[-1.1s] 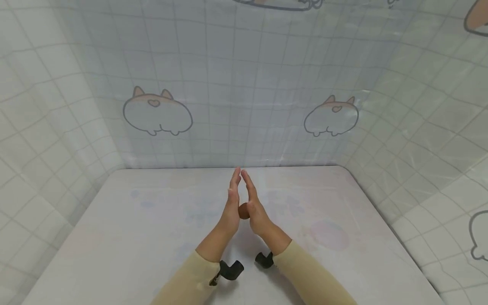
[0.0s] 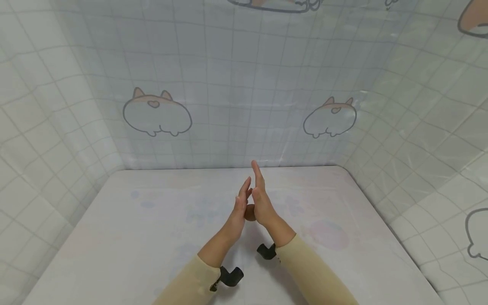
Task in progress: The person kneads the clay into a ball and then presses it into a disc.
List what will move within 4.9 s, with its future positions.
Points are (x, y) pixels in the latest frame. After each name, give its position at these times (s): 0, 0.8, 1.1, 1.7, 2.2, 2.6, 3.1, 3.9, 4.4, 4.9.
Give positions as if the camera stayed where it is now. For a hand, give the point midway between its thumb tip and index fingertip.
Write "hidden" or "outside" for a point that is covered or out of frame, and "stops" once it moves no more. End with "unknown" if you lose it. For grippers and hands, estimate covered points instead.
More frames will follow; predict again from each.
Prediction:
brown clay ball: (250, 213) (241, 211) (240, 212) (248, 213) (249, 212) (244, 210) (239, 211) (243, 212) (241, 212) (239, 212)
right hand: (248, 176) (239, 188) (239, 191) (246, 181) (247, 178) (239, 185) (235, 193) (238, 184) (235, 186) (233, 196)

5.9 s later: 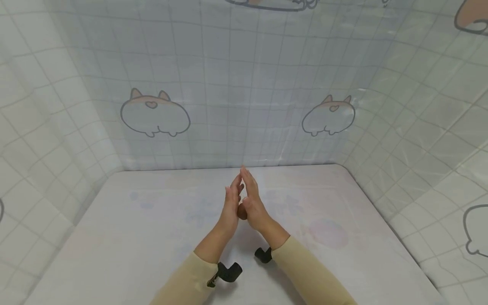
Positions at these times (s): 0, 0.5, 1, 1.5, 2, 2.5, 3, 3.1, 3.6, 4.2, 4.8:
left hand: (227, 179) (224, 174) (228, 175) (237, 183) (226, 177) (224, 172) (236, 181) (238, 183) (235, 181) (224, 173) (237, 184)
right hand: (237, 185) (234, 190) (238, 189) (242, 179) (238, 180) (234, 186) (242, 177) (245, 175) (246, 172) (235, 185) (243, 176)

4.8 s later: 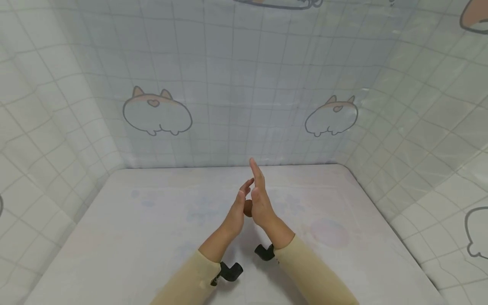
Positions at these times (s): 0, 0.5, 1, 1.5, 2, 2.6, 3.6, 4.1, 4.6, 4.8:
left hand: (240, 184) (232, 179) (222, 168) (231, 176) (222, 172) (234, 178) (225, 172) (235, 180) (233, 178) (229, 175)
right hand: (246, 176) (244, 177) (241, 186) (242, 182) (242, 185) (247, 188) (242, 190) (248, 183) (249, 179) (246, 182)

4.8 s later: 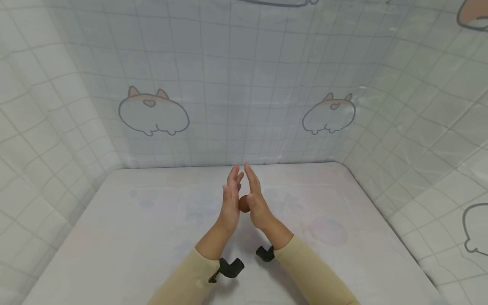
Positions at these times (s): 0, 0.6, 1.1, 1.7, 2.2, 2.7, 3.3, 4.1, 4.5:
left hand: (224, 174) (229, 173) (236, 182) (219, 172) (226, 175) (223, 177) (227, 177) (237, 186) (228, 180)
right hand: (241, 181) (241, 187) (247, 177) (240, 187) (241, 190) (242, 189) (240, 195) (250, 176) (240, 182)

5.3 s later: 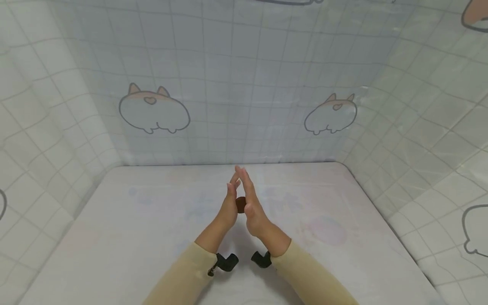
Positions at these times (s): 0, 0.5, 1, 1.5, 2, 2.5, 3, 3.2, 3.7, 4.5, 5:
left hand: (226, 176) (231, 180) (225, 174) (218, 165) (231, 176) (234, 178) (226, 173) (223, 167) (232, 173) (236, 185) (227, 178)
right hand: (240, 187) (244, 174) (242, 180) (238, 190) (246, 185) (249, 169) (242, 181) (240, 190) (245, 191) (248, 179) (240, 183)

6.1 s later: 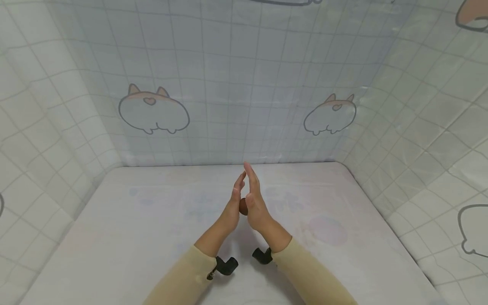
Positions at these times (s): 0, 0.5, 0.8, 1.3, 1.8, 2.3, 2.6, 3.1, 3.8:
left hand: (233, 179) (226, 178) (220, 173) (226, 174) (230, 177) (219, 175) (222, 174) (231, 181) (225, 181)
right hand: (242, 180) (240, 179) (236, 189) (234, 198) (236, 190) (238, 190) (237, 195) (242, 191) (244, 178)

